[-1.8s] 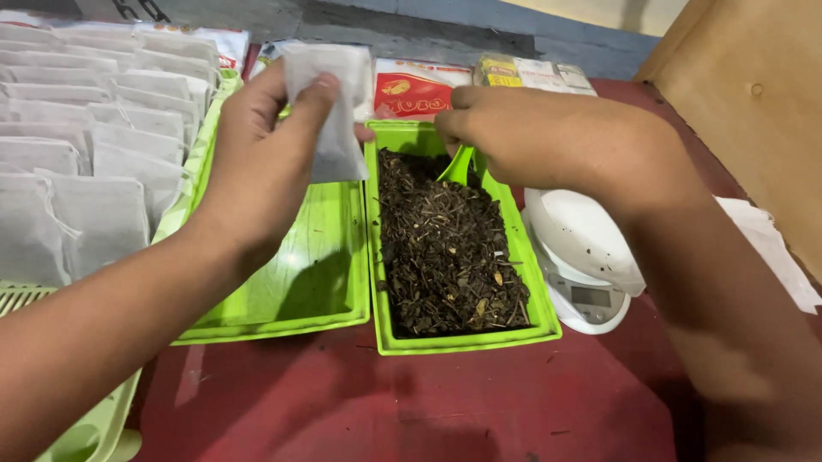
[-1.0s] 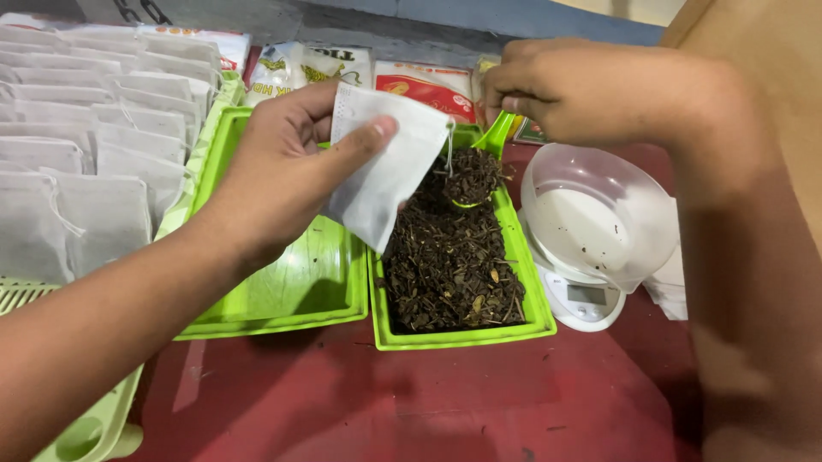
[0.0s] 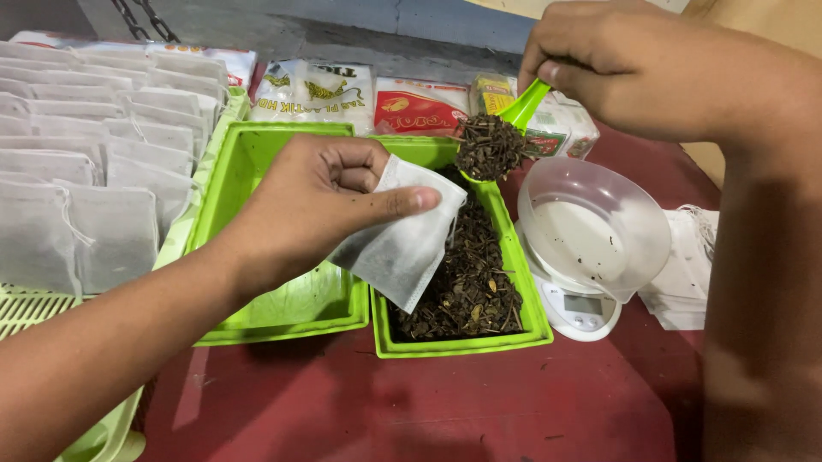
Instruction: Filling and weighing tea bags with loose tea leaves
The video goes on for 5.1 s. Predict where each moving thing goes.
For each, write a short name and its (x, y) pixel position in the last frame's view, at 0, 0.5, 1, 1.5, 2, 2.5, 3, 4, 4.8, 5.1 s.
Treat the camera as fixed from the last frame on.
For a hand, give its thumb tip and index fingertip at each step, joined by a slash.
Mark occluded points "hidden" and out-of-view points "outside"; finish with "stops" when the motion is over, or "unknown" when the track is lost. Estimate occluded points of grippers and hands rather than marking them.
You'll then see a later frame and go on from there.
white drawstring tea bag: (401, 231) (399, 245) (404, 243) (407, 239) (417, 223) (417, 186) (416, 188) (394, 182) (388, 202) (383, 200)
green plastic spoon: (512, 121) (502, 125) (486, 133) (483, 136) (468, 116) (443, 92) (465, 65) (476, 207) (480, 150) (489, 146)
left hand: (433, 197)/(345, 198) (435, 211)/(391, 209) (435, 209)/(347, 205) (434, 206)/(402, 207) (418, 160)/(417, 191) (399, 141)/(419, 145) (402, 160)/(401, 158) (389, 146)/(370, 181) (401, 193)/(391, 171) (396, 191)/(386, 169)
right hand: (549, 73)/(533, 84) (544, 84)/(534, 94) (525, 90)/(516, 109) (531, 97)/(523, 112) (521, 81)/(483, 86) (501, 59)/(473, 48) (534, 10)/(697, 57) (529, 188)/(523, 204) (544, 109)/(531, 125) (528, 104)/(541, 120)

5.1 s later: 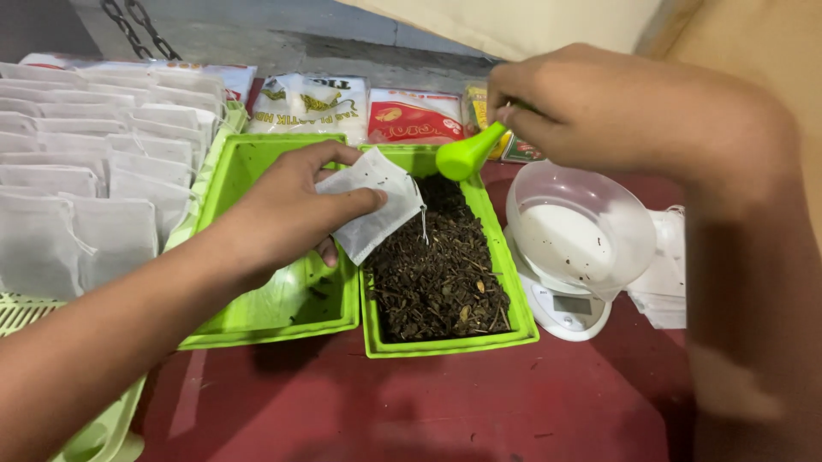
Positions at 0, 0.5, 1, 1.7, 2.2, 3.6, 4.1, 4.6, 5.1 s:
white drawstring tea bag: (372, 205) (379, 196) (383, 202) (389, 192) (397, 190) (397, 187) (391, 195) (380, 170) (379, 170)
green plastic spoon: (471, 151) (459, 137) (467, 219) (462, 244) (462, 244) (468, 248) (472, 245) (476, 229) (476, 227)
left hand: (384, 197)/(375, 176) (387, 193)/(383, 171) (391, 202)/(392, 180) (404, 194)/(392, 166) (408, 212)/(402, 171) (399, 193)/(397, 165) (408, 213)/(380, 194) (392, 175)/(375, 140) (399, 197)/(370, 141)
right hand: (505, 112)/(520, 126) (511, 105)/(526, 119) (540, 260)/(517, 228) (524, 284)/(503, 250) (533, 278)/(496, 255) (537, 272)/(506, 256) (532, 267)/(508, 256) (567, 250)/(520, 240) (561, 248)/(521, 239)

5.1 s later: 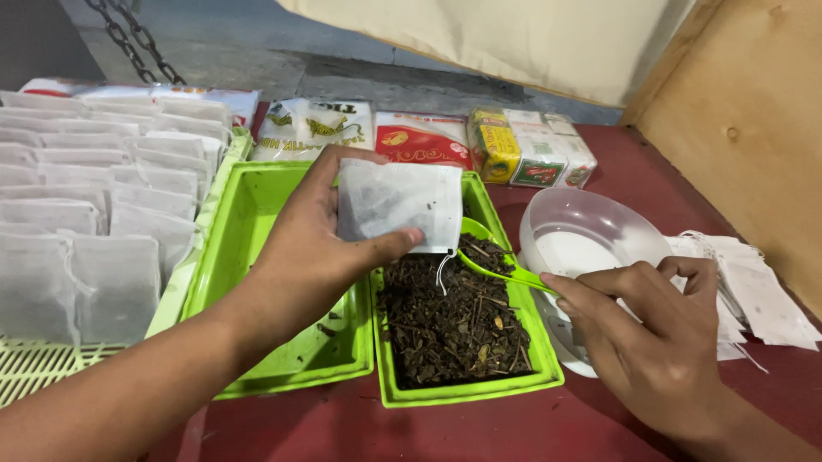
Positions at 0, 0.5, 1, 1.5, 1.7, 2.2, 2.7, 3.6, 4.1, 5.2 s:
white drawstring tea bag: (399, 207) (400, 206) (411, 220) (413, 241) (404, 230) (377, 212) (347, 191) (378, 234) (417, 251) (411, 244)
green plastic spoon: (498, 263) (501, 262) (490, 269) (498, 257) (500, 254) (465, 184) (428, 190) (479, 181) (498, 143) (469, 150)
left hand: (422, 235)/(390, 176) (421, 234)/(376, 190) (434, 245)/(414, 208) (444, 264)/(448, 235) (434, 235)/(434, 237) (374, 173)/(401, 193) (354, 165)/(376, 179) (375, 174)/(378, 221) (422, 223)/(421, 222) (415, 201)/(420, 209)
right hand: (590, 285)/(548, 277) (567, 296)/(531, 269) (542, 311)/(519, 280) (589, 324)/(560, 286) (589, 330)/(566, 286) (513, 218)/(514, 204) (467, 182)/(458, 174) (516, 147)/(527, 148) (564, 102)/(562, 105) (515, 125)/(515, 113)

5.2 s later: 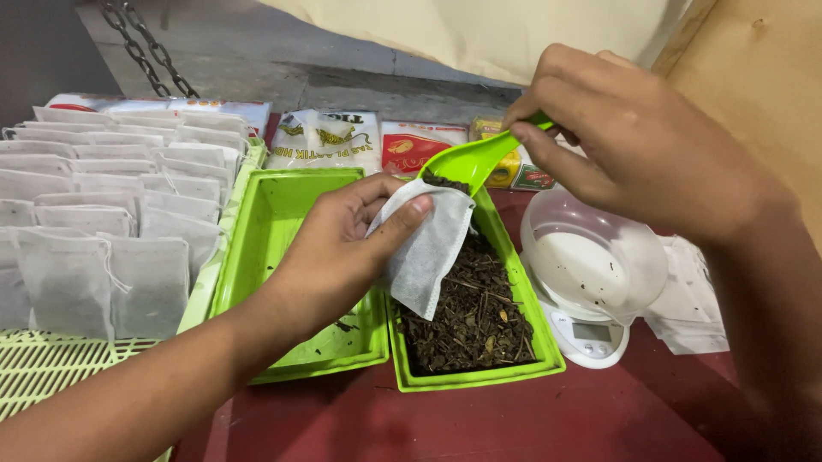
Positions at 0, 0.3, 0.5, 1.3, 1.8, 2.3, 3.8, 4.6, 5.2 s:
white drawstring tea bag: (423, 245) (423, 243) (424, 242) (415, 217) (387, 219) (432, 191) (593, 235) (592, 249) (592, 249)
green plastic spoon: (475, 159) (472, 154) (489, 160) (446, 139) (458, 242) (488, 229) stops
left hand: (426, 205)/(430, 213) (426, 206)/(435, 198) (429, 209)/(442, 205) (417, 194)/(426, 188) (408, 179)/(386, 182) (427, 175)/(432, 141) (588, 216)/(578, 211) (465, 202)/(500, 199) (475, 286)/(492, 258)
right hand: (516, 136)/(515, 126) (528, 126)/(529, 120) (541, 118)/(549, 121) (507, 107)/(520, 102) (470, 205)/(497, 219) (469, 177)/(500, 201) (662, 233)/(619, 212) (696, 221)/(685, 207) (661, 237)/(619, 211)

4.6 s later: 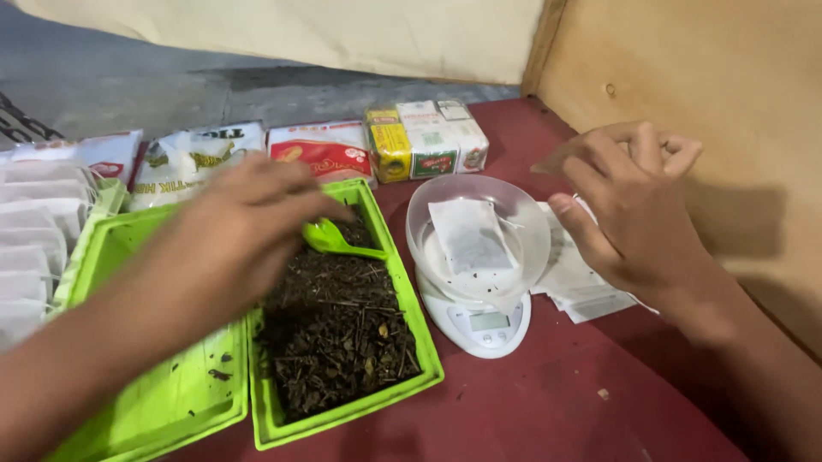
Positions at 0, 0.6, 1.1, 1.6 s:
white drawstring tea bag: (470, 235) (470, 235) (470, 235) (493, 214)
left hand: (301, 222)/(341, 210) (328, 312)/(343, 277) (439, 264)/(427, 218) (475, 200)/(484, 169)
right hand: (551, 195)/(548, 178) (522, 218)/(491, 193) (541, 223)/(496, 217) (590, 228)/(515, 198)

